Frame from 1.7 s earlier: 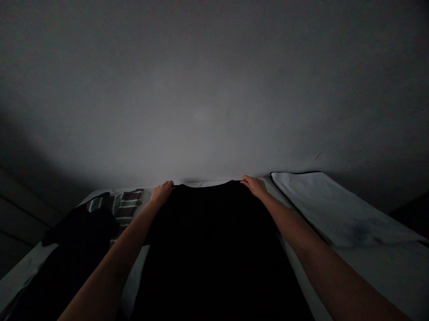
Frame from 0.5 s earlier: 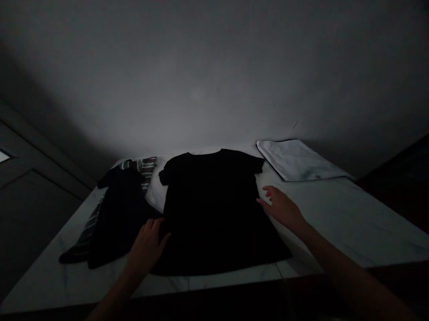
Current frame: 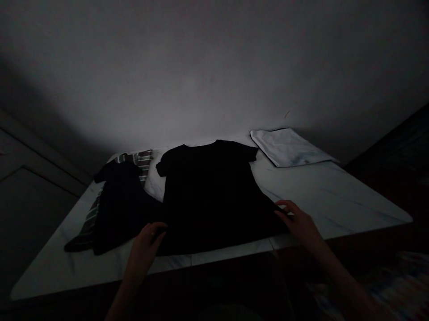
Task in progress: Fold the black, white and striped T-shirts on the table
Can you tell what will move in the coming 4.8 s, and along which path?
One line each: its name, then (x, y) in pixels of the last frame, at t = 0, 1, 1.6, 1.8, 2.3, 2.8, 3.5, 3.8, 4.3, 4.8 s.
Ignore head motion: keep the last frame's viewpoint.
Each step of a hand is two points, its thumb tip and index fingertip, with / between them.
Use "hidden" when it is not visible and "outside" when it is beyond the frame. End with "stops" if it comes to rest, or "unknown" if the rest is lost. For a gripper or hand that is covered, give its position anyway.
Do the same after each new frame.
left hand: (166, 232)/(168, 228) (188, 180)/(184, 172) (175, 149)/(173, 149) (175, 149)/(173, 150) (175, 149)/(174, 149) (186, 155)/(185, 150) (189, 192)/(184, 181) (200, 224)/(206, 208) (178, 256)/(187, 251) (229, 188)/(234, 192)
right hand: (273, 211)/(272, 205) (225, 175)/(226, 166) (223, 147)/(221, 143) (224, 145)/(221, 142) (226, 141)/(225, 141) (215, 155)/(217, 148) (233, 174)/(239, 166) (226, 207)/(225, 190) (251, 239)/(245, 235) (277, 208)/(277, 206)

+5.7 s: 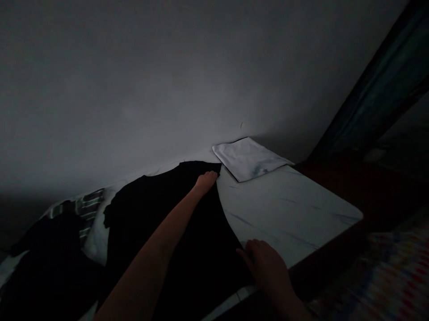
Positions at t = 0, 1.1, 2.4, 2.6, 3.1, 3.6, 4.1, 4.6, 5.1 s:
black T-shirt: (173, 232) (179, 215) (170, 232) (168, 236) (168, 236) (168, 236) (168, 236) (164, 239) (162, 240)
dark navy T-shirt: (50, 272) (50, 272) (50, 272) (47, 286) (1, 314) stops
left hand: (214, 178)/(215, 179) (114, 210)/(111, 210) (103, 219)/(99, 213) (94, 261)/(95, 260) outside outside outside/(122, 318) outside outside
right hand: (239, 248)/(247, 259) (137, 188)/(134, 188) (115, 206)/(114, 205) (116, 217)/(114, 217) (121, 252)/(114, 252) (116, 229)/(112, 228) (217, 240)/(210, 228) (251, 256)/(238, 252) (267, 274)/(251, 274)

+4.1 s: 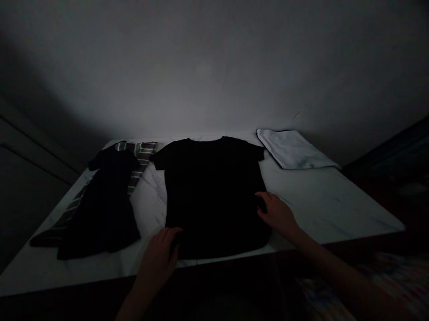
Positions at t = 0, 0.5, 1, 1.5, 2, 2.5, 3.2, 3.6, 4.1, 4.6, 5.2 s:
left hand: (175, 244)/(182, 232) (161, 253)/(173, 246) (167, 250)/(174, 249) (195, 221)/(199, 212) (185, 256)/(196, 237) (172, 207)/(166, 196) (177, 224)/(181, 214) (205, 226)/(208, 219) (247, 215)/(251, 202) (273, 215)/(271, 212) (278, 237)/(278, 236)
right hand: (259, 206)/(253, 195) (292, 224)/(280, 218) (303, 240)/(287, 236) (258, 209)/(253, 202) (279, 248)/(261, 227) (168, 151)/(161, 149) (182, 162)/(179, 161) (228, 209)/(227, 199) (257, 204)/(254, 200) (272, 218)/(273, 202) (303, 240)/(286, 224)

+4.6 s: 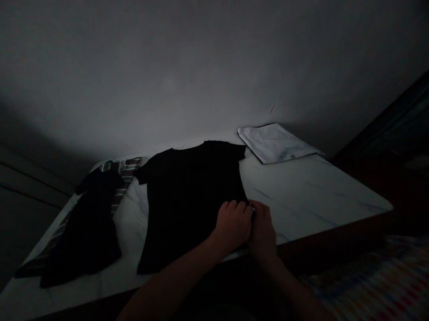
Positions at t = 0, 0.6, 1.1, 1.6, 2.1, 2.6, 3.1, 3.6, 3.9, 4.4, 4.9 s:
black T-shirt: (196, 198) (196, 198) (197, 197) (198, 196) (197, 196) (197, 196) (199, 191) (201, 193) (201, 195) (203, 194) (200, 197)
left hand: (248, 215)/(247, 211) (257, 236)/(258, 235) (232, 248)/(229, 232) (204, 239)/(211, 233) (222, 249)/(228, 242) unknown
right hand: (248, 218)/(247, 201) (286, 236)/(267, 221) (277, 231)/(262, 227) (279, 230)/(270, 227) (286, 236)/(273, 235) (177, 170)/(175, 172) (151, 164)/(144, 163) (164, 159)/(157, 159) (167, 162)/(160, 162) (166, 159)/(161, 158) (150, 163)/(146, 160)

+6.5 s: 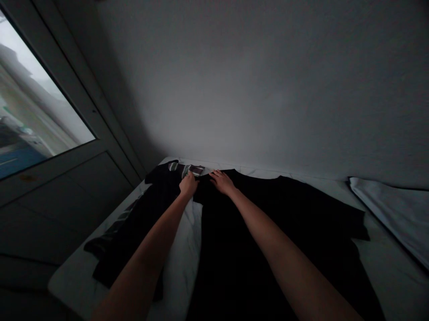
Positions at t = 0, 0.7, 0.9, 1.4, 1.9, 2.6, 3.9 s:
black T-shirt: (268, 250) (277, 261) (284, 273) (282, 271) (284, 271) (301, 279) (297, 277)
left hand: (198, 180)/(192, 175) (193, 306)/(195, 307) outside outside outside outside outside
right hand: (211, 181)/(208, 175) (206, 182)/(198, 179) (229, 172)/(224, 166) (256, 184)/(251, 181) (287, 244)/(283, 234) outside outside

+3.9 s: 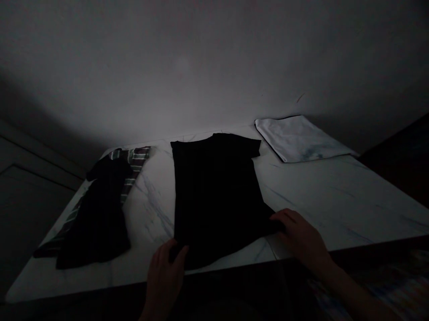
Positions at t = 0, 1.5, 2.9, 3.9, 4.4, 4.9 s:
black T-shirt: (217, 192) (215, 196) (210, 187) (207, 195) stops
left hand: (174, 256)/(185, 246) (184, 247)/(193, 245) (238, 127)/(242, 129) (193, 147)/(201, 147) (192, 255)/(194, 243) (176, 269)/(192, 255)
right hand: (284, 230)/(270, 220) (222, 236)/(209, 223) (261, 235)/(255, 235) (247, 251)/(230, 241) (264, 244)/(249, 238) (261, 252)/(247, 244)

